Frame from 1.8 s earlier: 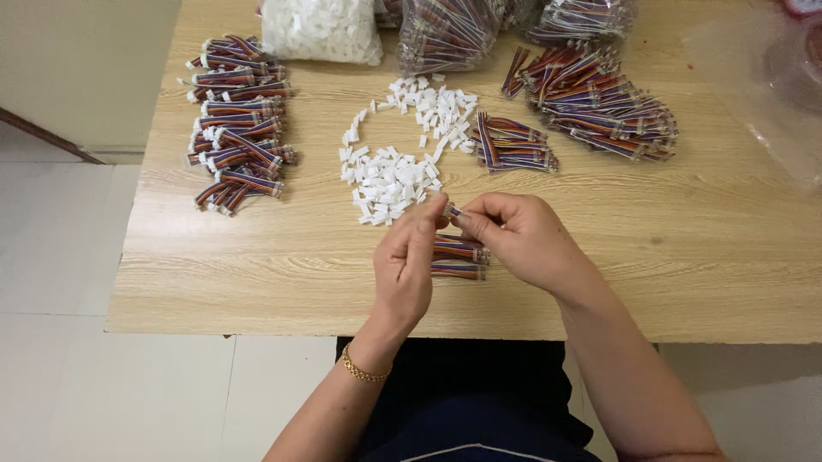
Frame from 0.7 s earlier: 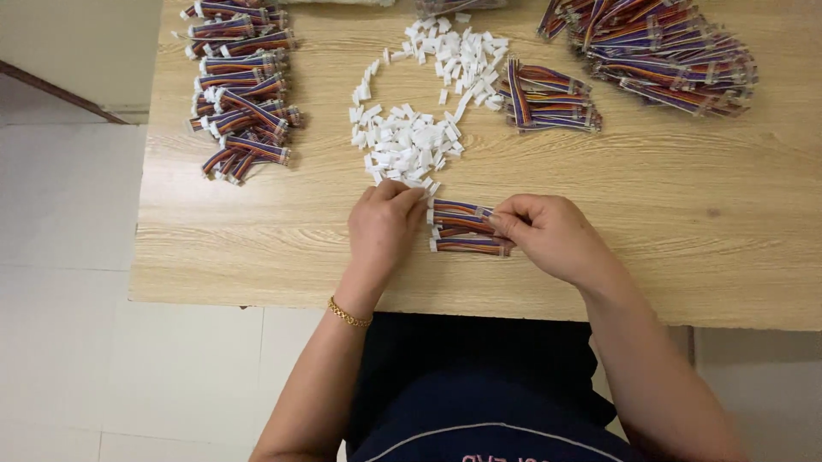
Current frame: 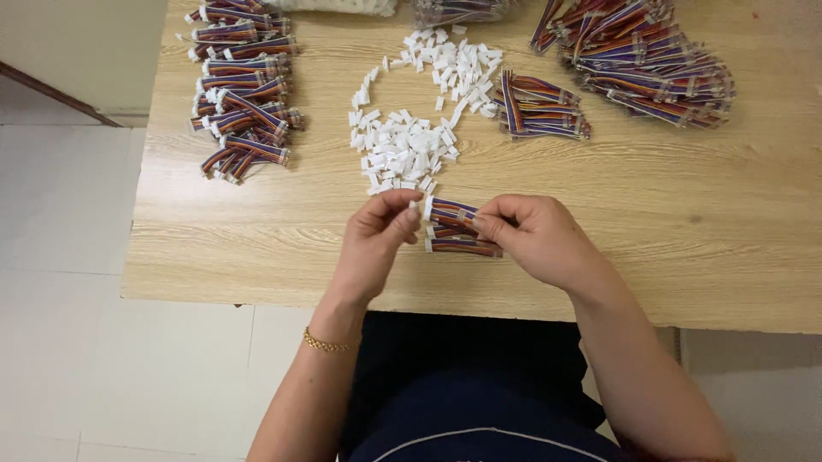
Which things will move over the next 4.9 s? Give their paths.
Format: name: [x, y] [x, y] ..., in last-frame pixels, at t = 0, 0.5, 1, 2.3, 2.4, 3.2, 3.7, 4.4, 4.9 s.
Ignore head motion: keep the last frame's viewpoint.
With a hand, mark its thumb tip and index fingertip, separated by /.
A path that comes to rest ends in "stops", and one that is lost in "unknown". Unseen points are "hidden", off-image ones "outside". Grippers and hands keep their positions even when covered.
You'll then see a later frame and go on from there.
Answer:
multicolored ribbon cable: [478, 221] [459, 229] [458, 233] [457, 226] [458, 226] [457, 229] [457, 230] [454, 232] [456, 225]
left hand: [416, 211]/[417, 195] [429, 226]/[430, 219] [423, 217]/[448, 220] [431, 215]/[453, 224] [430, 219]/[449, 224] [433, 225]/[450, 225] [440, 224]/[452, 220] [433, 220]/[444, 229] [428, 215]/[450, 221]
right hand: [477, 222]/[473, 232] [463, 230]/[461, 239] [460, 235]/[460, 244] [461, 230]/[461, 239] [461, 231]/[461, 240] [464, 233]/[460, 242] [462, 237]/[461, 247] [459, 235]/[458, 242] [461, 231]/[460, 242]

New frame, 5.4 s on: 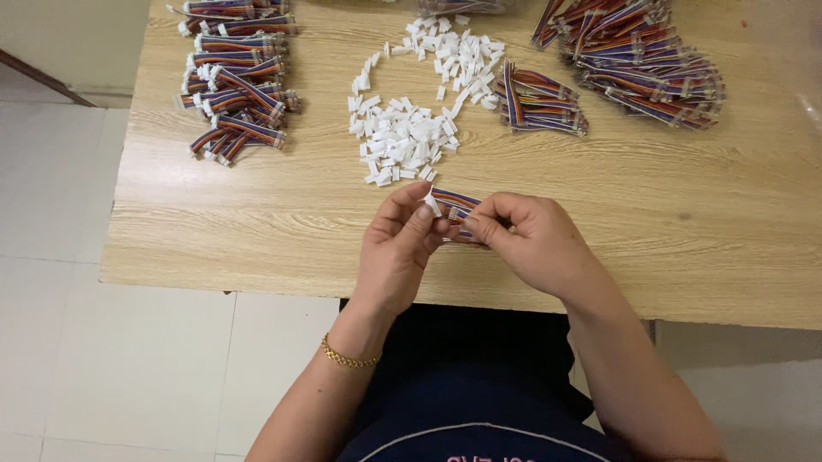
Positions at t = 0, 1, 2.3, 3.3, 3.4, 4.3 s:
small white plastic connector: [433, 205] [444, 218] stops
left hand: [426, 208]/[428, 189] [435, 214]/[449, 193] stops

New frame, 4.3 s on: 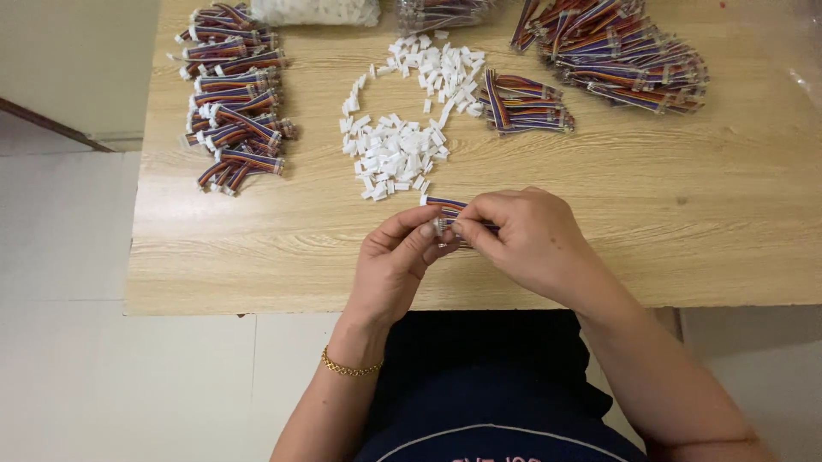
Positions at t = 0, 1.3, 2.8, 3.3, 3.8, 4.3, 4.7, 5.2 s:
multicolored ribbon cable: [453, 227] [455, 227] [463, 219] [458, 220] [455, 224] [471, 202] [470, 192] [467, 193]
small white plastic connector: [437, 227] [442, 227] [450, 219] [445, 220] [445, 224] [424, 193] [421, 180] [416, 183]
left hand: [430, 227]/[437, 208] [436, 227]/[444, 212] [450, 222]/[454, 209] [449, 223]/[452, 207] [449, 226]/[452, 213] [420, 191]/[423, 176] [442, 211]/[444, 200] [441, 202]/[443, 208]
right hand: [461, 222]/[468, 233] [466, 226]/[477, 236] [473, 217]/[481, 227] [469, 220]/[474, 230] [466, 222]/[475, 231] [480, 213]/[475, 215] [477, 202]/[477, 207] [473, 207]/[472, 214]

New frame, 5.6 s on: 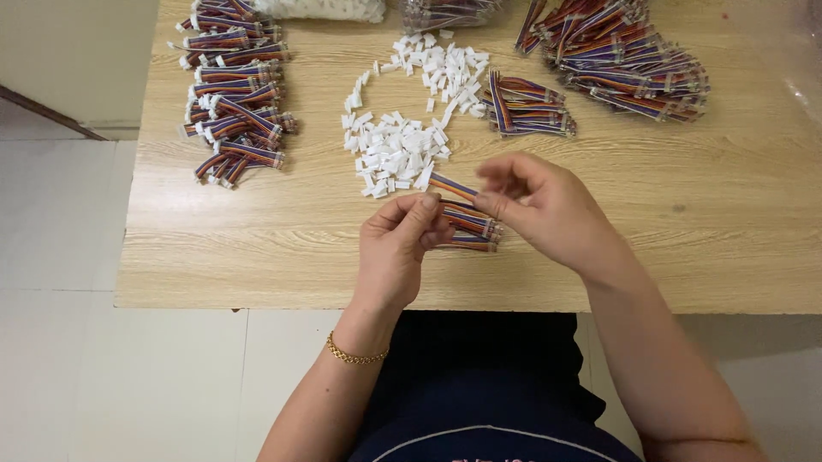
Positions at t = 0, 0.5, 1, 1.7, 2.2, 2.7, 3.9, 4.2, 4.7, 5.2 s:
multicolored ribbon cable: [465, 193] [473, 199] [470, 203] [469, 212] [458, 212] [457, 217] [457, 216] [457, 215] [452, 213] [454, 202]
small white plastic connector: [425, 178] [438, 189] [439, 191] [439, 203] [429, 205] [434, 215] [436, 216] [438, 214] [437, 211] [442, 203]
left hand: [431, 198]/[436, 203] [448, 209]/[451, 204] [435, 208]/[442, 211] [420, 198]/[425, 188] [423, 206]/[433, 192] [430, 217]/[435, 203] [431, 216]/[439, 206] [436, 217]/[440, 205] [435, 213]/[439, 203] [442, 204]/[444, 196]
right hand: [480, 201]/[477, 177] [465, 210]/[464, 212] [457, 212]/[458, 215] [460, 224]/[459, 228] [459, 253]/[461, 254] [463, 228]/[473, 238] [464, 222]/[473, 235] [461, 222]/[473, 231] [459, 219]/[467, 229] [454, 213]/[463, 219]

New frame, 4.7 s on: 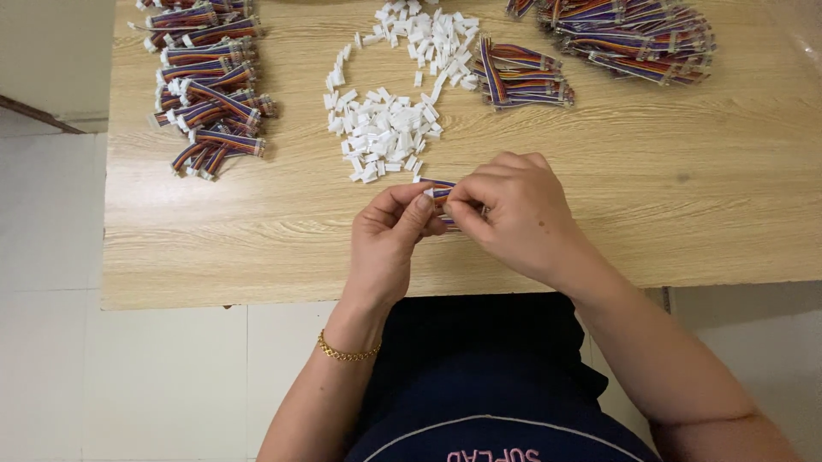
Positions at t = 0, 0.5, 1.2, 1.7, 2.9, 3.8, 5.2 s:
multicolored ribbon cable: [444, 196] [445, 186] [458, 184] stops
multicolored ribbon cable: [491, 72] [491, 72] [491, 72] [499, 80] [487, 164] [480, 195] [459, 207]
left hand: [426, 197]/[430, 185] [434, 187]/[436, 178] [416, 198]/[418, 189] [441, 189]/[445, 176] [482, 179]/[491, 181] [481, 194]/[486, 196] [455, 212]/[456, 212]
right hand: [451, 203]/[461, 213] [447, 196]/[457, 202] [483, 101]/[503, 89] [491, 109]/[508, 102] [536, 127]/[527, 105] [499, 167]/[497, 134] [467, 206]/[478, 207]

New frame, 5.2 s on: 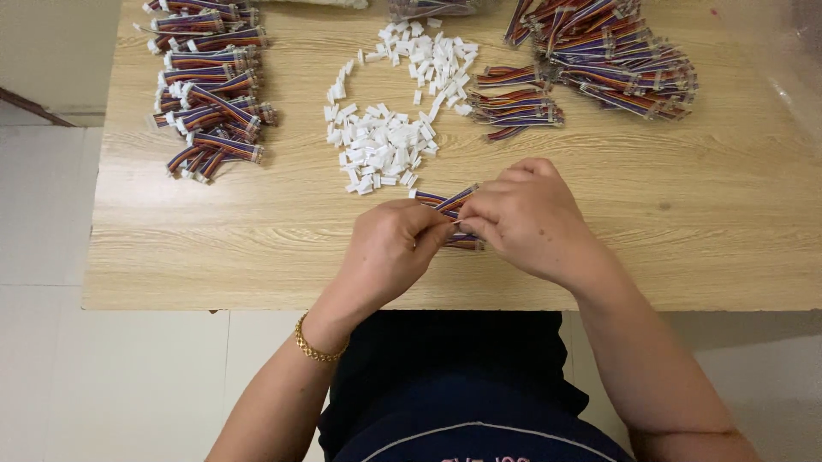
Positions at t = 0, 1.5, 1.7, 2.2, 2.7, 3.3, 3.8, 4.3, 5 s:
multicolored ribbon cable: [456, 223] [457, 212] [452, 221] [445, 222] [467, 198] [458, 212] [470, 231] stops
small white plastic connector: hidden hidden hidden hidden hidden [413, 194] [431, 221] [433, 226] [433, 231]
left hand: [451, 227]/[452, 227] [449, 198]/[452, 206] [442, 211]/[446, 216] [428, 210]/[433, 217] [415, 181]/[411, 176] [412, 203]/[409, 190] [421, 224]/[429, 205] [426, 226]/[434, 209] [426, 231]/[433, 212]
right hand: [462, 223]/[472, 224] [462, 208]/[459, 215] [458, 222]/[452, 229] [452, 226]/[450, 230] [469, 203]/[468, 211] [461, 217]/[461, 227] [465, 234]/[467, 245] stops

